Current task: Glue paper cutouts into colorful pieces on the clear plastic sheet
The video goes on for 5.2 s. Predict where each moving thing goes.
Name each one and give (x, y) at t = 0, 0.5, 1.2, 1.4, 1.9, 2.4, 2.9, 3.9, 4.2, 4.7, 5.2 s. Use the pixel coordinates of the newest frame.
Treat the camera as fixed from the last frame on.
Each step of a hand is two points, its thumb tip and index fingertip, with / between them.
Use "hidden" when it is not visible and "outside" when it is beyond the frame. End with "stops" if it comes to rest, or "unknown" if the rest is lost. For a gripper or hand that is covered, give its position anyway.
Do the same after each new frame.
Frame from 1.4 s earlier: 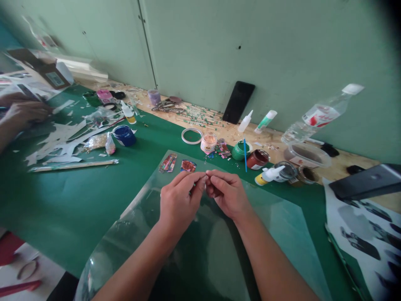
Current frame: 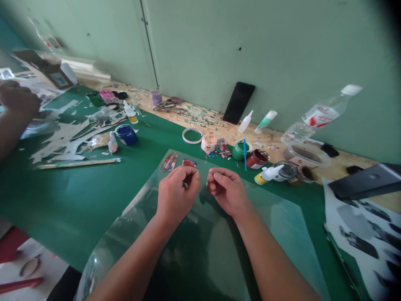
white glue bottle with yellow label: (268, 176) (268, 176) (268, 176) (268, 176) (268, 176) (264, 175) (266, 168) (199, 181) (198, 182) (197, 183) (193, 187)
white tapered paper cutout: hidden hidden hidden (185, 202) (185, 202) (172, 199) (170, 202) (165, 208) (168, 207) stops
left hand: (195, 174)/(197, 176) (204, 176)/(207, 180) (199, 180)/(201, 188) (187, 179)/(188, 185) (140, 200)/(151, 195) (168, 215)/(178, 211) (168, 215)/(174, 216) (163, 242)/(170, 224) stops
right hand: (214, 175)/(211, 171) (211, 178)/(209, 174) (207, 184)/(203, 180) (210, 183)/(207, 178) (209, 173)/(211, 173) (273, 167)/(305, 162) (247, 170)/(295, 167) (193, 186)/(200, 172) (194, 184)/(198, 174) (191, 182)/(197, 176) (185, 186)/(191, 180)

